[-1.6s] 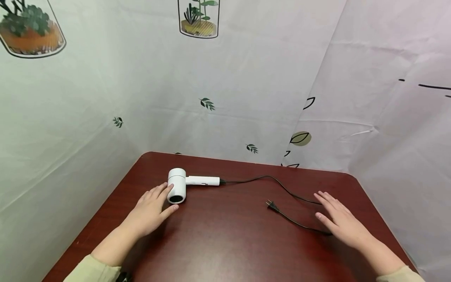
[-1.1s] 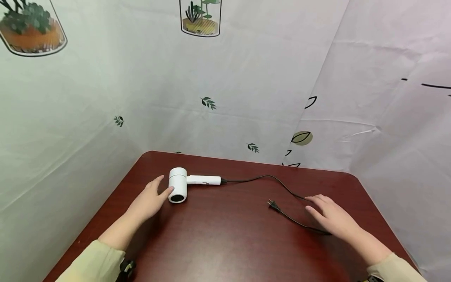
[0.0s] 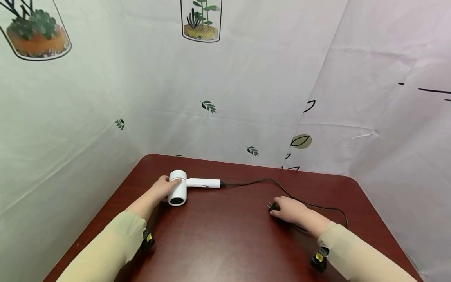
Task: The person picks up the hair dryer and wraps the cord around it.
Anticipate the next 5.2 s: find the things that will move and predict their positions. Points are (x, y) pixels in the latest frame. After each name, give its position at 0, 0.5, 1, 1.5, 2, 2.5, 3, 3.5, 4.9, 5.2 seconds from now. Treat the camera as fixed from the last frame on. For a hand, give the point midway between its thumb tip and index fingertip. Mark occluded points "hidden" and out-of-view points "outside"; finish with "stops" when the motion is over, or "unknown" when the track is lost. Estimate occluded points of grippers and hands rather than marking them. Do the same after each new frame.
white hair dryer with black cord: (190, 183) (190, 183) (189, 183) (190, 184) (192, 181) (199, 181) (208, 186) (212, 191) (218, 205) (219, 206)
left hand: (168, 181) (169, 180) (171, 184) (174, 187) (176, 184) (183, 185) (192, 189) (196, 193) (204, 203) (205, 203)
right hand: (270, 212) (270, 212) (269, 212) (262, 210) (256, 205) (252, 202) (239, 195) (228, 192) (232, 179) (236, 176)

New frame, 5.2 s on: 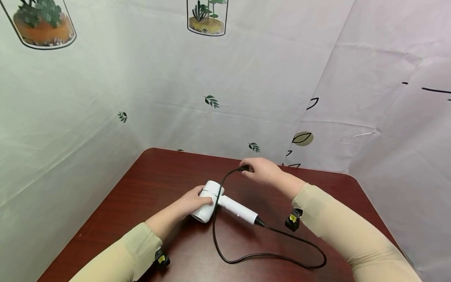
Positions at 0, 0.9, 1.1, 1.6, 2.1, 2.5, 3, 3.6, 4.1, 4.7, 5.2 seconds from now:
white hair dryer with black cord: (221, 201) (219, 201) (219, 202) (216, 199) (214, 196) (212, 193) (212, 193) (210, 192) (208, 190) (204, 187) (203, 185)
left hand: (207, 198) (203, 199) (204, 200) (200, 198) (198, 195) (196, 194) (196, 193) (193, 193) (192, 193) (188, 190) (186, 188)
right hand: (238, 172) (255, 172) (257, 173) (264, 174) (272, 178) (278, 184) (283, 187) (290, 186) (297, 185) (308, 189) (318, 192)

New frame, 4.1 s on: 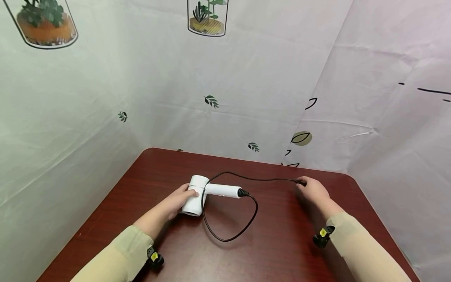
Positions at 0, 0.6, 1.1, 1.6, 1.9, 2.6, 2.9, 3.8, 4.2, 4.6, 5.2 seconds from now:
white hair dryer with black cord: (208, 190) (204, 187) (202, 184) (200, 182) (199, 181) (197, 178) (195, 177) (191, 174) stops
left hand: (192, 192) (188, 189) (186, 188) (184, 186) (183, 186) (179, 184) (178, 184) (173, 181) (173, 181) stops
right hand: (296, 184) (307, 189) (317, 191) (323, 194) (326, 195) (332, 200) (333, 200) (334, 202) (335, 202) (332, 199) (314, 192)

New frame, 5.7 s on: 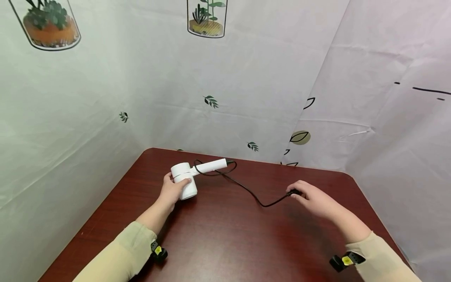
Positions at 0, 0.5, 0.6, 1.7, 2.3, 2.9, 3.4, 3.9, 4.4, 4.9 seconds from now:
white hair dryer with black cord: (195, 172) (199, 175) (199, 175) (213, 187) (218, 196) (220, 198) (220, 200) (220, 201) (221, 203) (221, 206)
left hand: (176, 177) (180, 179) (180, 179) (196, 185) (203, 191) (205, 193) (205, 195) (204, 196) (205, 198) (206, 200)
right hand: (288, 197) (256, 199) (251, 198) (232, 184) (236, 173) (243, 167) (249, 165) (257, 167) (265, 169) (270, 169)

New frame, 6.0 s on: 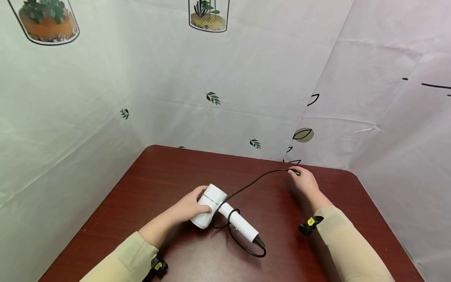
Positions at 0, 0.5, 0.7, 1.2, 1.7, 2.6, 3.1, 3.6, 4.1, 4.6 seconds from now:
white hair dryer with black cord: (221, 208) (220, 209) (220, 209) (219, 211) (219, 215) (217, 218) (214, 214) (212, 208) (211, 198) (207, 184)
left hand: (206, 201) (205, 202) (205, 202) (205, 205) (206, 206) (204, 209) (201, 206) (198, 203) (195, 195) (190, 187)
right hand: (289, 171) (295, 172) (298, 172) (305, 174) (311, 175) (318, 180) (322, 183) stops

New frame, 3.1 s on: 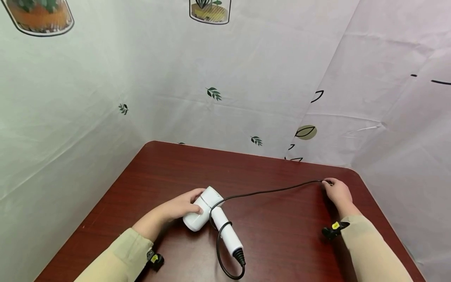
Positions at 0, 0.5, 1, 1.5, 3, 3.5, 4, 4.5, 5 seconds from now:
white hair dryer with black cord: (214, 212) (212, 207) (211, 196) (208, 182) (191, 164) (184, 162) (186, 164) (194, 168) (205, 178)
left hand: (201, 204) (198, 201) (195, 194) (190, 184) (176, 172) (166, 170) (167, 169) (175, 172) (186, 178)
right hand: (325, 182) (328, 185) (330, 186) (327, 185) (311, 202) (300, 210) (286, 208) (266, 203) (248, 189)

